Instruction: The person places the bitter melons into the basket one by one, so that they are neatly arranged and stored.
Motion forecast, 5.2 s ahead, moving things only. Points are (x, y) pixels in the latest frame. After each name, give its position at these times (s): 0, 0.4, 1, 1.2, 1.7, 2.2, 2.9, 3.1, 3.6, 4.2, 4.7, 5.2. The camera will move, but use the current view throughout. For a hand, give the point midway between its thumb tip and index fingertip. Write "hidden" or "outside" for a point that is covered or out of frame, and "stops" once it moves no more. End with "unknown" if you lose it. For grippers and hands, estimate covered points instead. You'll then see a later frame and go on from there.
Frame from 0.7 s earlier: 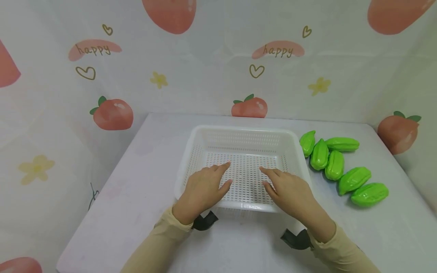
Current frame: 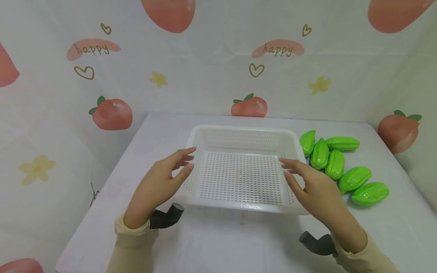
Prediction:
left hand: (193, 158) (166, 149) (149, 144) (148, 141) (153, 141) (166, 148) (176, 153) (179, 154) (181, 153) stops
right hand: (282, 168) (327, 152) (382, 143) (391, 144) (398, 160) (397, 171) (393, 180) (393, 181) (391, 184) (389, 185) (387, 185) (384, 184)

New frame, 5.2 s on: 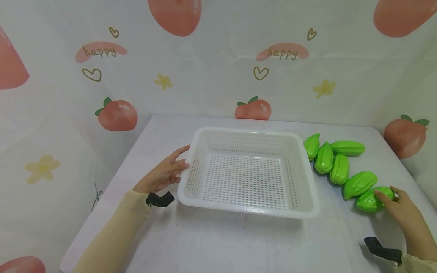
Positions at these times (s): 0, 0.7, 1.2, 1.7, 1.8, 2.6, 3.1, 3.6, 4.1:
green bitter melon: (375, 199) (378, 200) (383, 179) (358, 146) (343, 140) (275, 136) (254, 148) (241, 154) (231, 159)
right hand: (391, 189) (389, 188) (395, 166) (366, 131) (354, 126) (279, 122) (256, 134) (240, 141) (229, 147)

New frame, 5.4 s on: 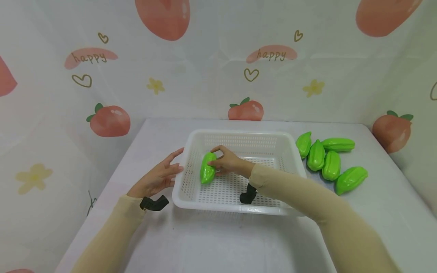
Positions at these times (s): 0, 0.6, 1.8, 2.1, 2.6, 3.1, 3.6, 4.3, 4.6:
right hand: (207, 158) (204, 161) (203, 161) (202, 161) (210, 154) (225, 149) (256, 145) (337, 130) (359, 143)

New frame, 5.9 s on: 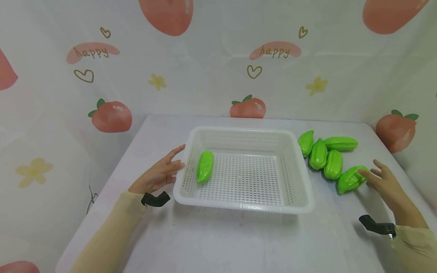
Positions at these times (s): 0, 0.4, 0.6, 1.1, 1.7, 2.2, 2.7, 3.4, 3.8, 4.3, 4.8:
green bitter melon: (353, 179) (353, 179) (353, 179) (351, 178) (351, 177) (354, 170) (342, 145) (291, 134) (251, 140) (229, 152) (226, 161)
right hand: (369, 166) (365, 167) (364, 167) (361, 168) (360, 165) (366, 159) (365, 136) (297, 118) (251, 124) (228, 139) (223, 150)

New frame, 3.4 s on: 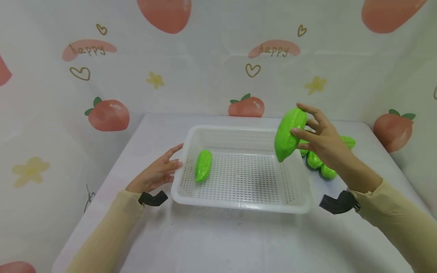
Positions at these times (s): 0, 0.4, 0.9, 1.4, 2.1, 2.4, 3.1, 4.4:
green bitter melon: (290, 134) (249, 140) (228, 152) (224, 161) (219, 165) stops
right hand: (295, 117) (249, 124) (226, 138) (221, 149) (217, 153) stops

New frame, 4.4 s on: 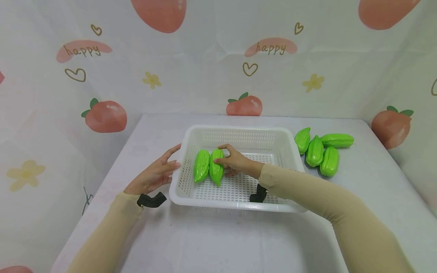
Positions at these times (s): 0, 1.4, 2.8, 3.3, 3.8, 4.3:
right hand: (213, 154) (214, 154) (229, 134) (256, 119) (304, 119) (333, 135)

